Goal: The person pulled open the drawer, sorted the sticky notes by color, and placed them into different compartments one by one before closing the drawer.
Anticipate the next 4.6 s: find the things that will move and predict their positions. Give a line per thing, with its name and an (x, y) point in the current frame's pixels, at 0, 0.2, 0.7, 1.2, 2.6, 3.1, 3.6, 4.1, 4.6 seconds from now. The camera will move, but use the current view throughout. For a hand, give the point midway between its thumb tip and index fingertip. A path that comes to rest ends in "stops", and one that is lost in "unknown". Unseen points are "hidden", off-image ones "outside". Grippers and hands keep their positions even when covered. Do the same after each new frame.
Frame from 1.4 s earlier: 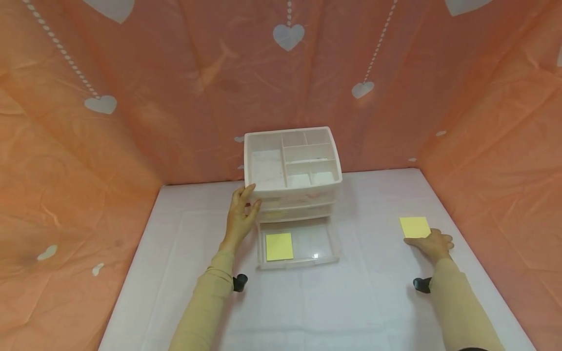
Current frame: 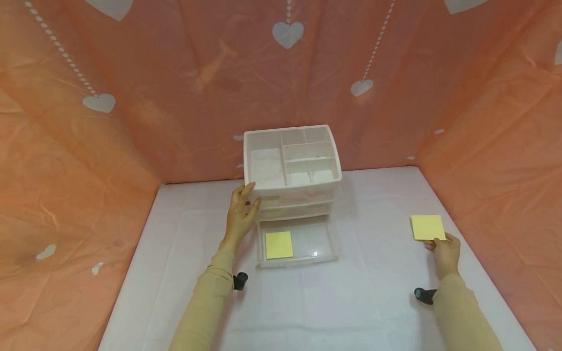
yellow sticky note pad: (428, 227) (427, 227) (415, 219) (394, 217) (322, 227) (306, 236) (305, 242) stops
right hand: (437, 236) (438, 236) (428, 226) (407, 217) (328, 217) (311, 225) (311, 228) (311, 228) (304, 233)

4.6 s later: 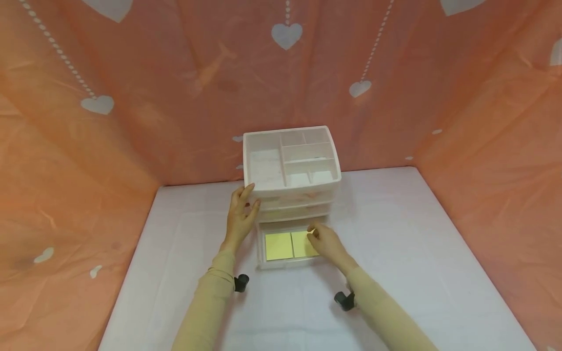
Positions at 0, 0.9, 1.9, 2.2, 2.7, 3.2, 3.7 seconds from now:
yellow sticky note pad: (305, 244) (305, 244) (305, 244) (303, 238) (303, 225) (301, 221) hidden
clear plastic drawer: (297, 245) (297, 245) (298, 243) (295, 238) (296, 231) (295, 225) (294, 222)
right hand: (304, 234) (306, 254) (303, 258) (300, 253) (300, 236) (298, 226) (297, 223)

